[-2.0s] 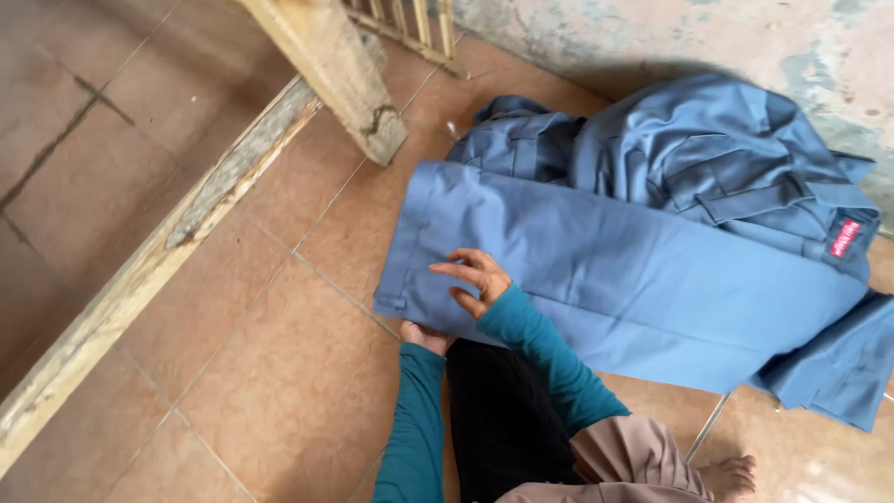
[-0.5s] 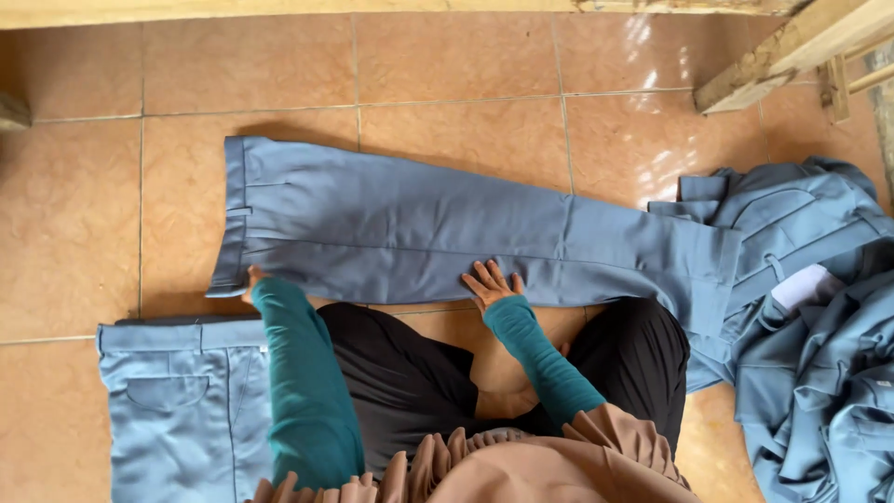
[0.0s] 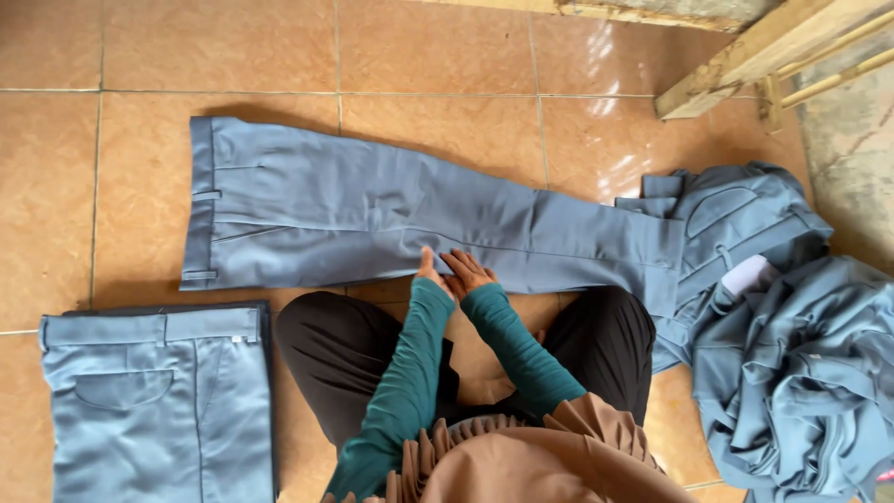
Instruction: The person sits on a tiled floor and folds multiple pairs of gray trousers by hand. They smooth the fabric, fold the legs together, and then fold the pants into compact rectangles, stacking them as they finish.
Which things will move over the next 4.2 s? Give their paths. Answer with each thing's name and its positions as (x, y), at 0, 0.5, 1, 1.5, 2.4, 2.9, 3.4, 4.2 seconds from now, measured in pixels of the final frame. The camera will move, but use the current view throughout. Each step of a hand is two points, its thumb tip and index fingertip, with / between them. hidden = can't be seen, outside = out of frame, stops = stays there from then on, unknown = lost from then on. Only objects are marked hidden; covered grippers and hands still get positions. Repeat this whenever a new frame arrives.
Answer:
blue-gray trousers: (426, 224) (357, 220) (351, 218) (340, 216) (350, 212) (349, 211) (360, 214) (376, 217)
left hand: (413, 241)/(438, 253) (244, 254)/(267, 256) (401, 247)/(385, 222) (406, 260)/(390, 232) (410, 258)/(396, 229) (410, 258)/(396, 229) (436, 252)/(429, 225) (456, 191)/(457, 165)
right hand: (447, 279)/(443, 255) (478, 315)/(454, 280) (497, 257)/(533, 253) (448, 255)/(464, 243) (523, 239)/(544, 232) (528, 238)/(554, 238) (525, 238)/(551, 220) (495, 201)/(503, 177)

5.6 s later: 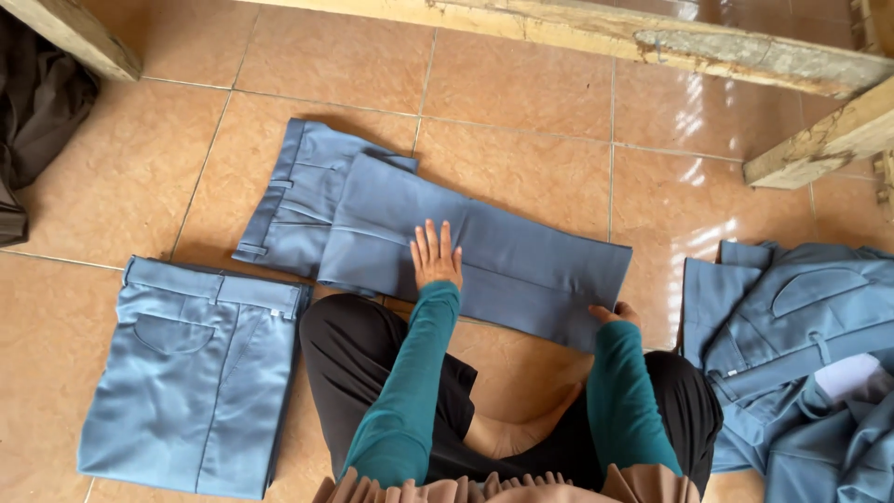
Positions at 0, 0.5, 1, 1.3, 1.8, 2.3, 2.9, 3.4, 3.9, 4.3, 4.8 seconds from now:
blue-gray trousers: (426, 240) (462, 256) (561, 274) (495, 255) (461, 251) (456, 250) (453, 246) (453, 249) (459, 251) (457, 247) (501, 254)
left hand: (461, 252)/(446, 225) (494, 266)/(485, 237) (623, 285)/(632, 255) (579, 264)/(583, 243) (474, 254)/(468, 237) (517, 258)/(518, 232) (526, 269)/(535, 241) (549, 274)/(549, 247) (545, 269)/(540, 244) (510, 289)/(495, 260) (531, 302)/(522, 273)
right hand: (588, 308)/(606, 306) (650, 324)/(662, 317) (782, 295)/(799, 293) (625, 266)/(644, 257) (546, 287)/(549, 283) (519, 256)/(530, 233) (535, 276)/(550, 252) (552, 276)/(564, 253) (620, 271)/(646, 264) (617, 305)/(636, 307) (677, 311)/(695, 315)

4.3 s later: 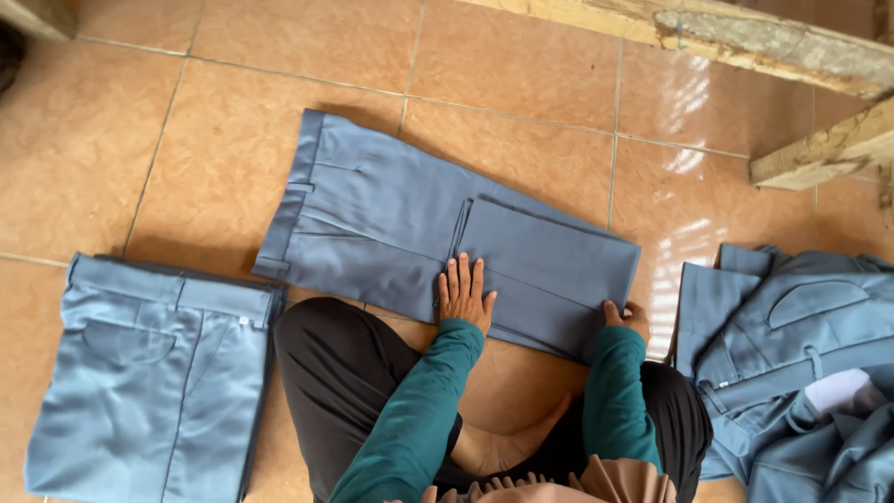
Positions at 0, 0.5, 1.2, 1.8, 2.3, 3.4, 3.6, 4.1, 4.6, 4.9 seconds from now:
blue-gray trousers: (440, 240) (487, 251) (495, 267) (511, 269) (519, 279) (521, 280) (521, 275) (522, 277) (518, 272) (528, 263)
left hand: (496, 291)/(480, 260) (517, 306)/(508, 272) (535, 394)/(525, 353) (504, 351)/(514, 347) (445, 306)/(427, 276) (490, 278)/(497, 248) stops
right hand: (605, 303)/(624, 305) (669, 319)/(686, 321) (540, 248)/(545, 237) (526, 338)/(541, 306) (535, 324)/(553, 298) (547, 254)/(561, 227) (602, 227)/(625, 212) (468, 192)/(473, 161) (580, 262)/(598, 244) (495, 283)/(514, 257)

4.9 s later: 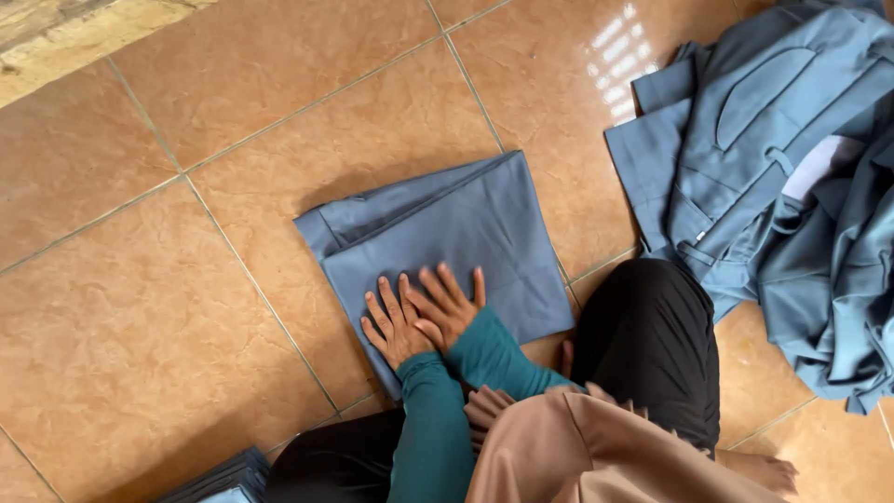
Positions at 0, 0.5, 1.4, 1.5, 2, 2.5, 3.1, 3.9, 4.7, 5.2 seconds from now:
blue-gray trousers: (440, 263) (432, 261) (422, 253) (424, 252) (432, 304) (380, 325) (404, 253) (430, 279) (425, 280) (434, 281)
left hand: (417, 305)/(403, 277) (423, 305)/(408, 277) (402, 330)/(344, 336) (400, 326)/(346, 333) (422, 411)/(398, 390) (438, 420)/(373, 396) (363, 333)/(332, 339) (491, 328)/(475, 301) (456, 278)/(437, 251) (408, 304)/(379, 283)
right hand: (422, 307)/(420, 273) (516, 284)/(523, 252) (508, 271)/(512, 230) (509, 299)/(513, 247) (527, 341)/(502, 294) (487, 334)/(481, 302) (493, 320)/(503, 279) (487, 301)/(483, 266) (461, 267)/(458, 229) (461, 267)/(459, 230)

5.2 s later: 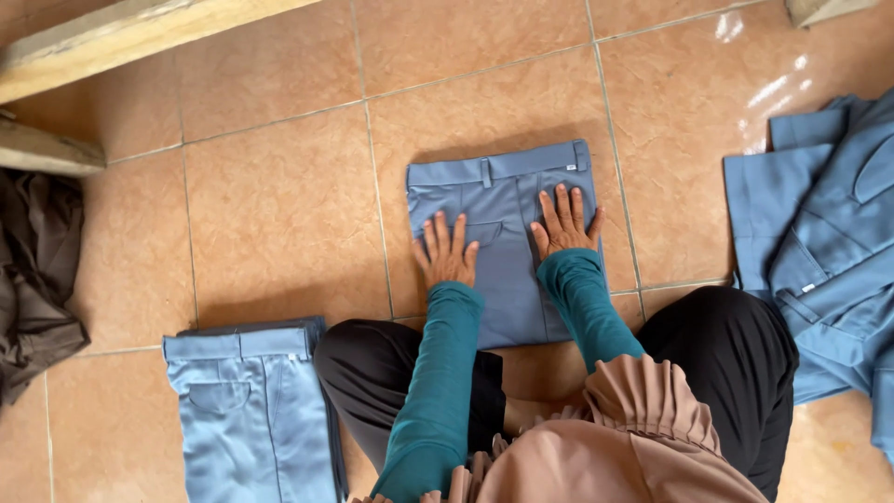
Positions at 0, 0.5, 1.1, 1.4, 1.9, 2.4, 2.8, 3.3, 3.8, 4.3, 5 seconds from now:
blue-gray trousers: (506, 245) (517, 238) (529, 235) (443, 226) (252, 386) (292, 399) (243, 439) stops
left hand: (476, 246)/(460, 218) (456, 253)/(422, 254) (461, 240)/(448, 250) (374, 220)/(359, 223) (183, 394)/(170, 390) (236, 427)/(217, 425) (248, 398)/(211, 403) (287, 385)/(255, 386) (288, 379)/(255, 380) (310, 338)/(277, 329) (483, 272)/(459, 244)
right hand: (533, 226)/(543, 195) (575, 221)/(607, 193) (575, 212)/(596, 204) (484, 204)/(531, 175) (270, 413)/(288, 371) (324, 458)/(344, 426) (283, 384)/(263, 352) (296, 369)/(275, 347) (295, 365)/(278, 339) (329, 325)/(321, 293) (513, 260)/(526, 229)

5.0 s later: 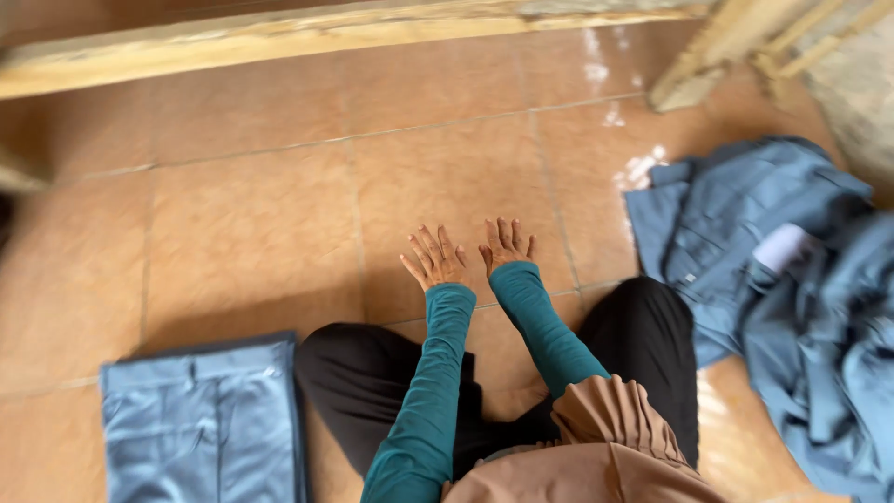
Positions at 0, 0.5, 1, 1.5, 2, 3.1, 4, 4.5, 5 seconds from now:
blue-gray trousers: (831, 335) (831, 335) (831, 335) (848, 316) (826, 330) (622, 232) (428, 234) (430, 235) (357, 247)
left hand: (459, 250)/(438, 226) (519, 247)/(504, 222) (757, 319)/(757, 288) (837, 328)/(836, 300) (717, 302)/(749, 263) (505, 221)/(515, 233) (322, 265)/(298, 298) (428, 258)/(406, 240) (315, 264)/(291, 253)
right hand: (480, 244)/(488, 221) (550, 242)/(562, 221) (757, 336)/(779, 326) outside outside (523, 219)/(536, 183) (470, 301)/(446, 280) (457, 261)/(449, 227) (568, 246)/(567, 229)

